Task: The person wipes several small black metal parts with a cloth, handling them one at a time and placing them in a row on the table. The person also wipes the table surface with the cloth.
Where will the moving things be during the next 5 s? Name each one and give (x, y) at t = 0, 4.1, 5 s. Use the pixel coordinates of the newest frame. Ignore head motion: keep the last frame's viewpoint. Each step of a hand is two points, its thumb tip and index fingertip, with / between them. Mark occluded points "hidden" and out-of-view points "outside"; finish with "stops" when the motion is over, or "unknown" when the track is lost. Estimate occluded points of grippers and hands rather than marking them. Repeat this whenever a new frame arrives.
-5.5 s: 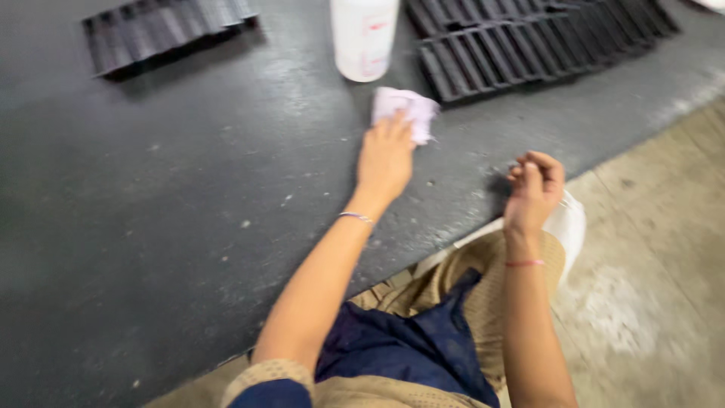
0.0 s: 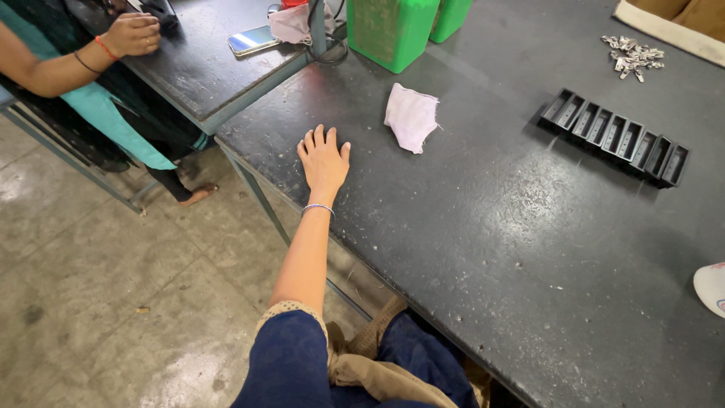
left hand: (347, 144)/(331, 128) (247, 93)/(202, 89) (384, 151)/(361, 126)

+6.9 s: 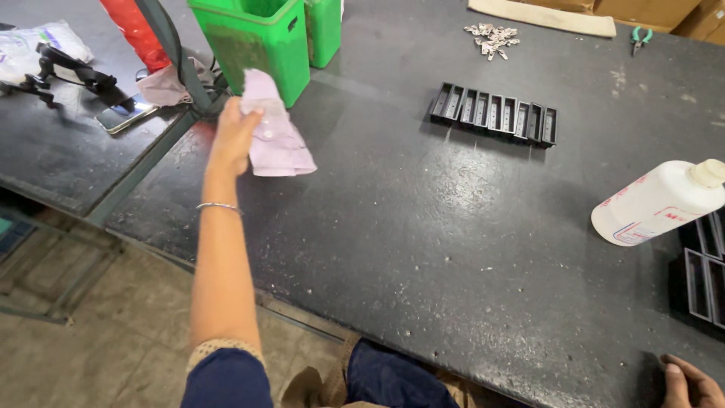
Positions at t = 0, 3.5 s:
pale pink cloth: (273, 130) (330, 192)
left hand: (262, 106)/(258, 95) (319, 193)/(332, 180)

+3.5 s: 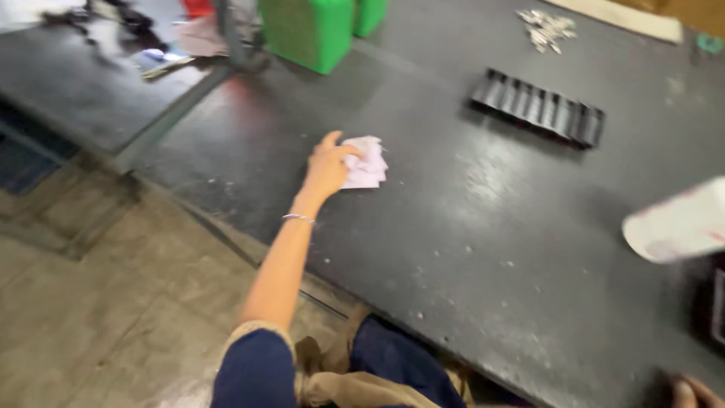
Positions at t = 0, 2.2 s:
pale pink cloth: (362, 163) (322, 122)
left hand: (344, 166)/(359, 154) (325, 148)/(325, 133)
right hand: (679, 379)/(676, 375) (658, 385)/(661, 380)

